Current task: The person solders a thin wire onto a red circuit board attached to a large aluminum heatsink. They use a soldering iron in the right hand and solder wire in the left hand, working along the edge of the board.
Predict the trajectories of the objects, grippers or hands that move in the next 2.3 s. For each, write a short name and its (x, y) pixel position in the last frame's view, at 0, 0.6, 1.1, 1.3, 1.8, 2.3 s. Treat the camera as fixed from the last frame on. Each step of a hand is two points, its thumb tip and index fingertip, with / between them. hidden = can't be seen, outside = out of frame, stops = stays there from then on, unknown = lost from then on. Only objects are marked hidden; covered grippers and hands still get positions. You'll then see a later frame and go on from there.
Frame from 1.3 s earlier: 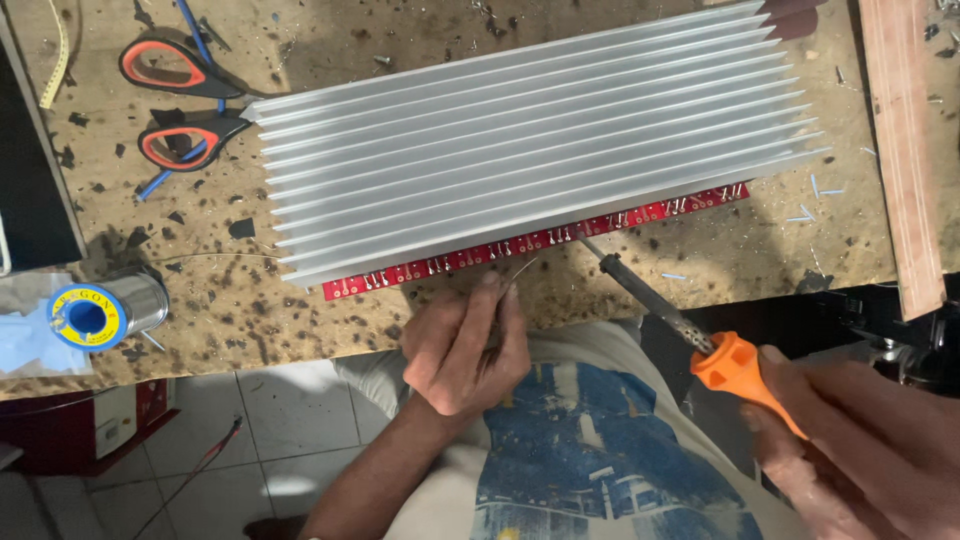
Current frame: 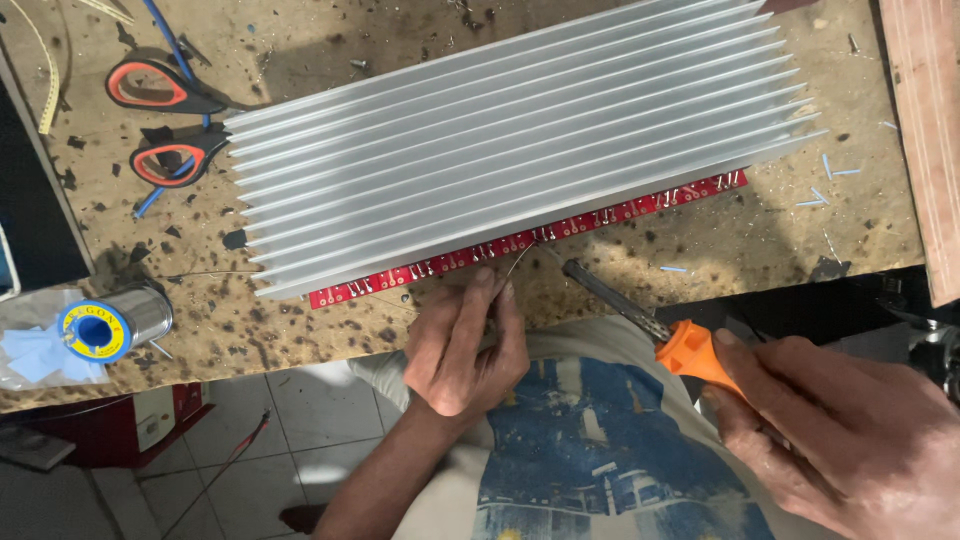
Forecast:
orange-handled soldering iron: (681, 345) (680, 345) (681, 344) (681, 346) (683, 347) (767, 359)
thin solder wire: (511, 268) (511, 268) (514, 267) (514, 267) (511, 270) (508, 305)
left hand: (499, 284)/(485, 279) (496, 283)/(487, 279) (500, 279)/(487, 277) (501, 280)/(488, 276) (497, 282)/(487, 280) (486, 321)/(472, 313)
right hand: (721, 407)/(715, 389) (723, 412)/(712, 389) (716, 418)/(714, 365) (716, 414)/(718, 357) (715, 416)/(728, 361) (798, 426)/(815, 357)

